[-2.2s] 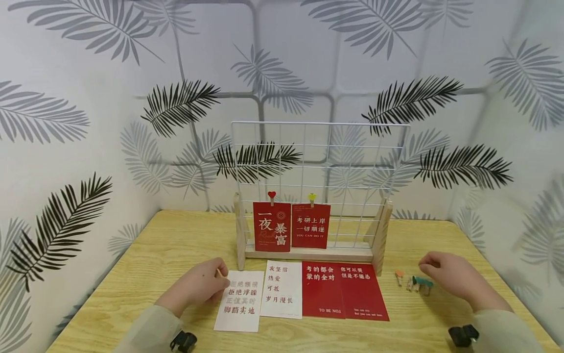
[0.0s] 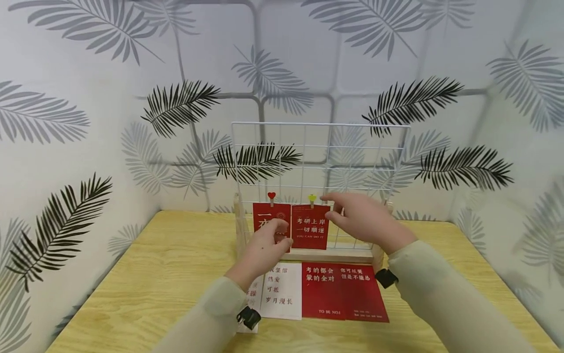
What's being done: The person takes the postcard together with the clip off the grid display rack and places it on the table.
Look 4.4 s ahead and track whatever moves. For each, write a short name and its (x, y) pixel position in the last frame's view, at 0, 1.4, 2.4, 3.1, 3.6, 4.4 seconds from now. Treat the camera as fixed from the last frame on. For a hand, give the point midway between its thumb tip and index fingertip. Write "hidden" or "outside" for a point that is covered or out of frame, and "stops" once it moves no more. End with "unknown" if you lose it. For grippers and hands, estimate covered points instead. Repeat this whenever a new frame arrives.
red postcard with small white text (YOU CAN DO IT): (309, 227) (308, 231) (309, 235) (308, 235) (309, 236) (302, 239)
right hand: (321, 206) (310, 196) (309, 195) (310, 196) (312, 198) (319, 198)

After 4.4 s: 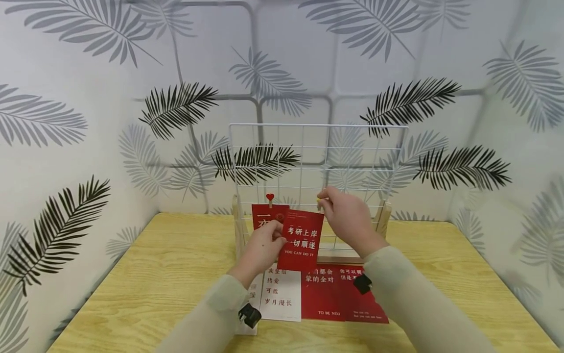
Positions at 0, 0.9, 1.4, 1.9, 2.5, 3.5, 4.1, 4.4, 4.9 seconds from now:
red postcard with small white text (YOU CAN DO IT): (300, 240) (284, 251) (273, 249) (263, 256) (230, 263) (203, 256) (205, 254) (212, 253) (218, 253)
wooden clip with yellow decoration: (319, 205) (339, 208) (356, 212) (375, 215) (387, 224) (415, 250) (424, 263) (429, 271) (435, 282)
left hand: (288, 230) (268, 235) (257, 235) (241, 234) (221, 239) (199, 239) (204, 239) (208, 239) (214, 239)
right hand: (317, 199) (334, 203) (350, 206) (369, 210) (381, 218) (407, 237) (413, 251) (418, 257) (423, 268)

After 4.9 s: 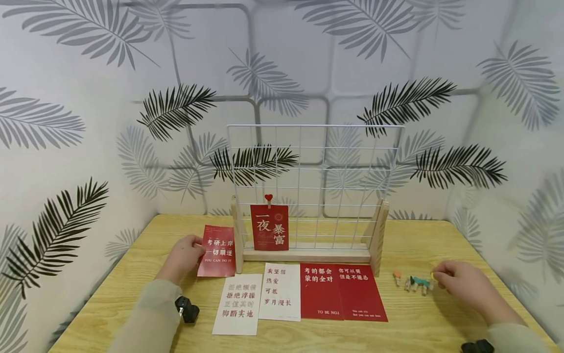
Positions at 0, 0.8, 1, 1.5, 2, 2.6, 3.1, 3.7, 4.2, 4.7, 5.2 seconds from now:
wooden clip with yellow decoration: (433, 280) (434, 291) stops
left hand: (213, 240) (213, 241) (212, 240) (217, 233) (223, 227) (229, 226) (247, 229) (258, 227) (258, 222) stops
right hand: (422, 267) (422, 274) (421, 271) (412, 263) (400, 258) (388, 253) (370, 249) (347, 245) (319, 239) (294, 219) (271, 203)

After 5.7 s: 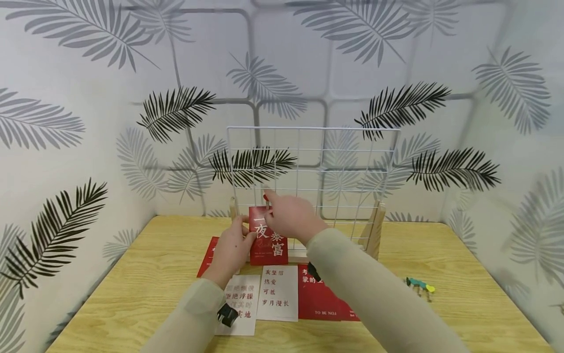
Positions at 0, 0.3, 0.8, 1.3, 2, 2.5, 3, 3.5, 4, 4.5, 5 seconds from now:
red postcard with four large white characters (一夜暴富): (268, 236) (266, 236) (264, 236) (264, 236) (260, 237) (247, 241) (233, 248) (219, 250) (201, 255) (184, 258) (177, 260)
wooden clip with red heart: (266, 199) (267, 200) (267, 204) (269, 204) (276, 209) (295, 220) (316, 232) (337, 241) (357, 252) (378, 270) (385, 286)
left hand: (258, 221) (257, 222) (256, 223) (255, 223) (252, 223) (240, 229) (227, 235) (212, 237) (197, 241) (182, 243) (175, 244)
right hand: (268, 199) (268, 199) (268, 198) (271, 200) (278, 204) (295, 216) (316, 227) (335, 233) (354, 244) (372, 260) (379, 273)

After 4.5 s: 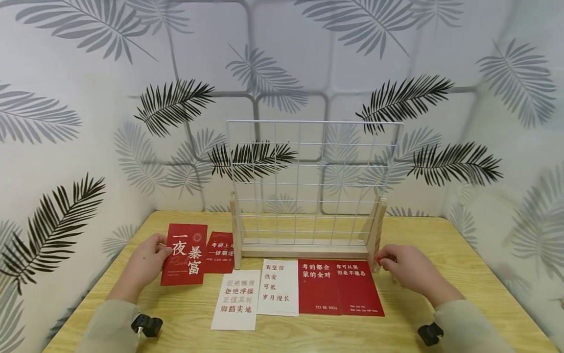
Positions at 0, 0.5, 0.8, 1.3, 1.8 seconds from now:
red postcard with four large white characters (一夜暴富): (184, 254) (177, 256) (173, 261) (173, 266) (174, 267)
wooden clip with red heart: (378, 265) (385, 281) (388, 286) stops
left hand: (181, 239) (175, 240) (172, 245) (172, 246) (175, 249)
right hand: (372, 256) (379, 268) (379, 272) stops

